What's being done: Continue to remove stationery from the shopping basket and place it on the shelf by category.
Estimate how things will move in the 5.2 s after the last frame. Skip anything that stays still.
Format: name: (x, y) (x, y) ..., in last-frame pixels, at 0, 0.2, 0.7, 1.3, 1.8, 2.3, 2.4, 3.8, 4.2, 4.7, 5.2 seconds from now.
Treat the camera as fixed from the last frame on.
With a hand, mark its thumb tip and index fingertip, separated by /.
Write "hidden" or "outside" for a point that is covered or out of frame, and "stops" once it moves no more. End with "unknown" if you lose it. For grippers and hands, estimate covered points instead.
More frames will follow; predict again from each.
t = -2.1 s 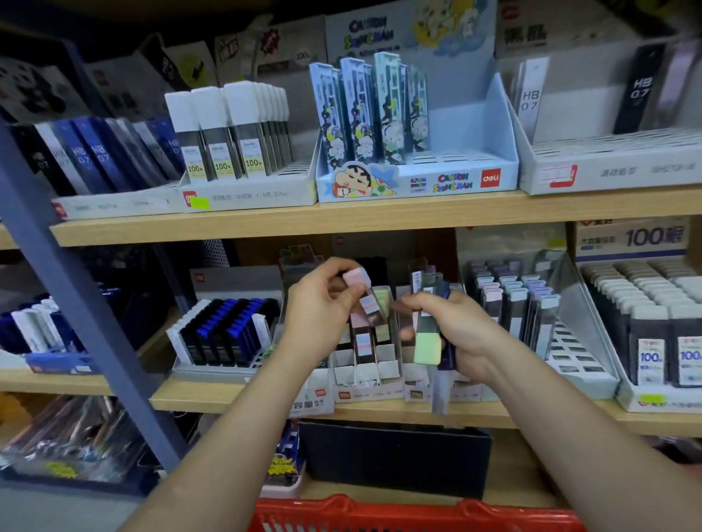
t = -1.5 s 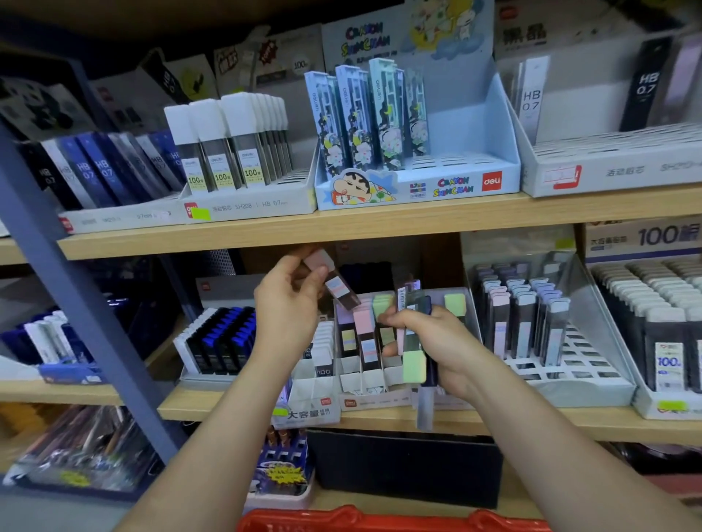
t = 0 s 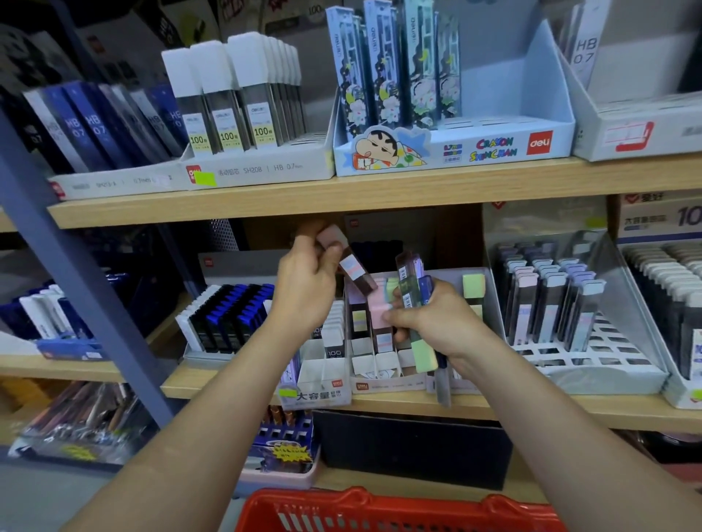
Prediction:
pink-capped pencil lead case: (348, 261) (370, 281) (376, 305) (378, 297) hidden hidden hidden hidden hidden hidden hidden
green-capped pencil lead case: (417, 326) (420, 324) (427, 324) (436, 322) (416, 330) (418, 324) (422, 322) (414, 284) (417, 310) (408, 319) (408, 319)
pink-capped pencil lead case: hidden hidden hidden hidden (446, 308) (454, 323) (454, 323) (458, 314) (456, 316) (446, 318) (408, 323)
shiny lilac pencil lead case: hidden hidden hidden hidden hidden hidden hidden (472, 284) (469, 290) (459, 291) (438, 310)
dark blue HB 0.7 lead case: (432, 318) (437, 316) (444, 315) (455, 325) (461, 340) (481, 355) (482, 354) (486, 339) (487, 344) (478, 346) (475, 351)
silver HB 0.7 lead case: (442, 376) (447, 374) (454, 375) (448, 383) (448, 402) (484, 422) (480, 420) (480, 399) (479, 402) (477, 407) (495, 422)
left hand: (334, 242)/(328, 232) (366, 263)/(363, 250) (376, 307)/(383, 282) (355, 285)/(369, 272) (405, 345)/(402, 316) (382, 332)/(381, 297) (381, 318)/(383, 304) (401, 272)/(400, 259) (408, 295)/(401, 287) (390, 262)/(396, 258) (383, 294)/(382, 280)
right hand: (384, 315)/(390, 298) (388, 314)/(395, 297) (394, 312)/(403, 297) (400, 287)/(400, 297) (413, 279)/(401, 306) (428, 301)/(405, 318) (430, 291)/(409, 318) (442, 303)/(439, 311) (442, 303)/(438, 315) (436, 309)/(427, 316) (417, 312)/(411, 331)

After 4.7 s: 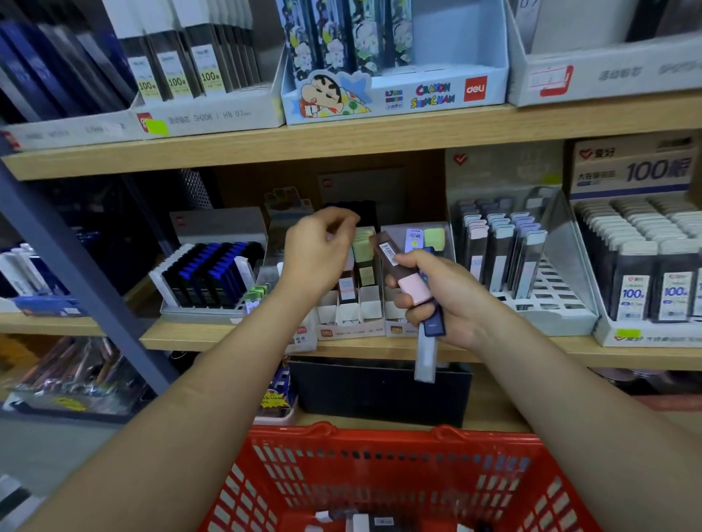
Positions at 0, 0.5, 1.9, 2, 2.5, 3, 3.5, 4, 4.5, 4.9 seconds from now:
pink-capped pencil lead case: (401, 269) (361, 272) (284, 258) (288, 260) (307, 253) (338, 273) (344, 275) stops
shiny lilac pencil lead case: (415, 243) (389, 258) (395, 265) (391, 261) (400, 248) (392, 257) (383, 263) (365, 275) (266, 273) (246, 307)
dark blue HB 0.7 lead case: (430, 294) (421, 296) (433, 296) (433, 294) (435, 296) (432, 303) (436, 305) (429, 313) (417, 309) (370, 314)
silver HB 0.7 lead case: (426, 348) (434, 356) (439, 353) (433, 350) (436, 352) (441, 359) (446, 362) (446, 373) (407, 361) (357, 367)
left hand: (350, 216)/(358, 214) (339, 244)/(338, 231) (277, 242)/(270, 215) (282, 243)/(275, 219) (303, 239)/(297, 216) (337, 268)/(340, 241) (343, 274)/(346, 230) (352, 256)/(358, 238) (263, 250)/(274, 239) (246, 288)/(253, 271)
right hand: (392, 260)/(385, 267) (369, 261)/(365, 279) (385, 277)/(376, 273) (383, 270)/(386, 271) (395, 259)/(398, 269) (388, 272)/(388, 278) (387, 285)/(391, 289) (373, 289)/(372, 301) (391, 271)/(384, 278) (354, 273)/(341, 283)

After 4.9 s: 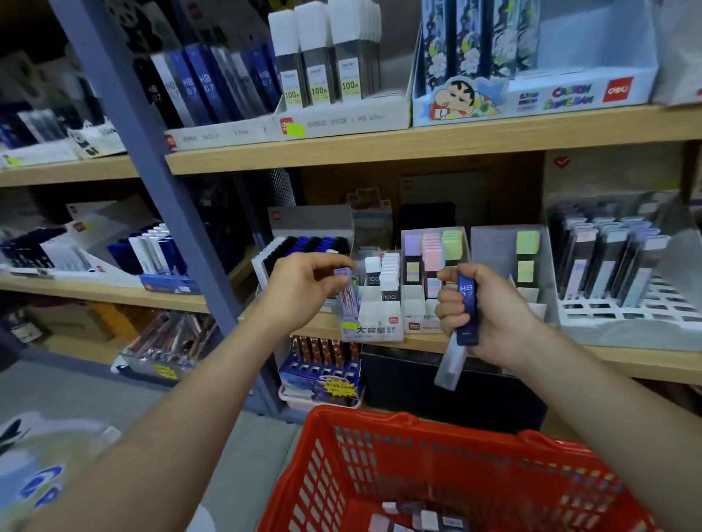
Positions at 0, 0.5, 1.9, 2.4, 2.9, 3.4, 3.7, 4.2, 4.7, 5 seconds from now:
dark blue HB 0.7 lead case: (467, 309) (457, 293) (433, 248) (667, 40) outside outside outside outside outside outside
silver HB 0.7 lead case: (452, 359) (430, 338) (493, 221) outside outside outside outside outside outside outside
left hand: (347, 277)/(356, 262) (406, 288)/(404, 289) (438, 218)/(460, 181) outside outside outside outside outside outside outside
right hand: (451, 269)/(439, 277) (453, 255)/(441, 260) (498, 249)/(462, 234) outside/(647, 56) outside outside outside outside outside outside

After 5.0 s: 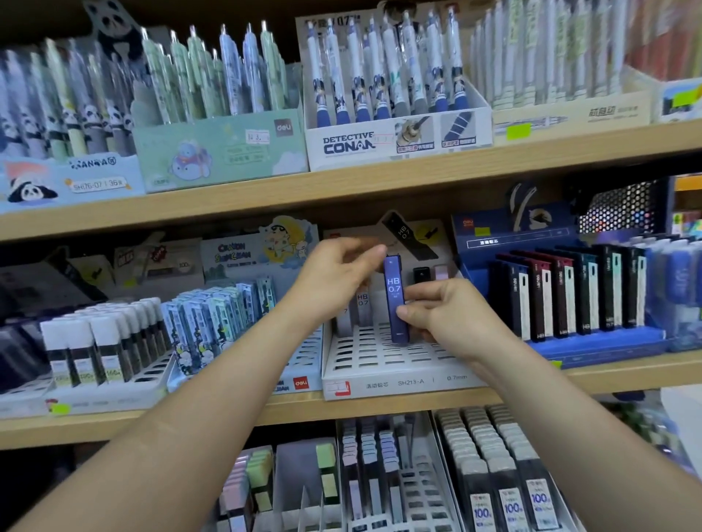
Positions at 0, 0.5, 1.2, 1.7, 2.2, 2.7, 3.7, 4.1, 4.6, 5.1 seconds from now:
dark blue HB 0.7 lead case: (396, 299) (376, 288) (381, 294) stops
left hand: (383, 250)/(387, 247) (373, 260)/(372, 248) (375, 260)/(379, 255) (369, 272)/(374, 257) (271, 482)/(303, 486) outside outside outside outside outside
right hand: (399, 311)/(398, 289) (415, 318)/(398, 313) (387, 349)/(381, 327) (395, 375)/(388, 335) (341, 435)/(335, 437) outside outside outside outside outside

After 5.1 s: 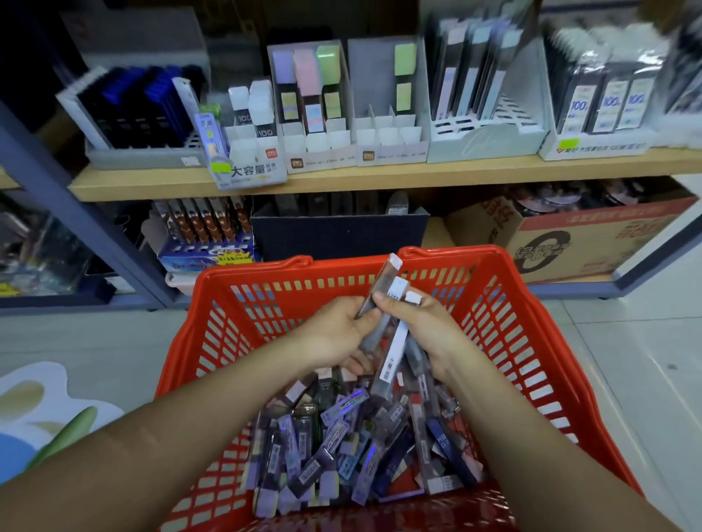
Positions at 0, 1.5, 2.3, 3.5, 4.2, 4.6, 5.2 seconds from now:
slim clear lead case with pale label: (378, 287) (451, 52) (449, 86) hidden hidden hidden (496, 25)
silver HB 0.7 lead case: (384, 314) (490, 86) (535, 109) (521, 45) (475, 48) (491, 44) outside
slim clear lead case with pale label: (396, 347) (538, 106) (580, 125) (559, 83) (543, 84) (598, 59) outside
bunch of slim clear lead cases: (420, 367) (575, 123) (616, 141) (590, 115) (572, 107) (634, 74) outside
left hand: (382, 308)/(388, 326) (457, 56)/(454, 43) (453, 88)/(449, 83) (545, 59)/(521, 34) (500, 29)/(474, 39) (515, 41)/outside outside
right hand: (372, 295)/(369, 298) (481, 45)/(476, 54) (533, 75)/(515, 95) outside/(510, 22) (496, 15)/(474, 22) (523, 18)/(487, 2) outside

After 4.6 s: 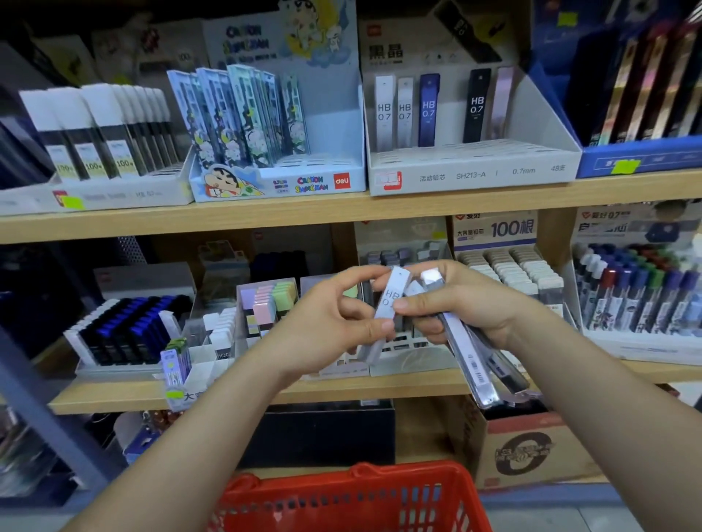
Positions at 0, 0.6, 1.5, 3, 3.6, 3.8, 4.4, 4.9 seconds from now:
silver HB 0.7 lead case: (385, 314) (381, 80) (385, 115) stops
slim clear lead case with pale label: (462, 340) (512, 184) (492, 190) (417, 254) (381, 302) (389, 306) (400, 313) (399, 309)
bunch of slim clear lead cases: (494, 356) (520, 230) (502, 229) (530, 280) (473, 325) (475, 326) (478, 329) (471, 328)
left hand: (394, 324)/(393, 266) (380, 54)/(374, 4) (390, 75)/(390, 64) (401, 219)/(401, 137) (376, 285)/(379, 251) (379, 295)/(378, 264) (394, 303)/(407, 278) (390, 287)/(393, 273)
right hand: (394, 311)/(371, 293) (533, 48)/(497, 82) (553, 47)/(526, 101) (400, 211)/(410, 230) (432, 277)/(417, 260) (439, 281)/(432, 259) (436, 277)/(428, 268) (429, 276)/(423, 271)

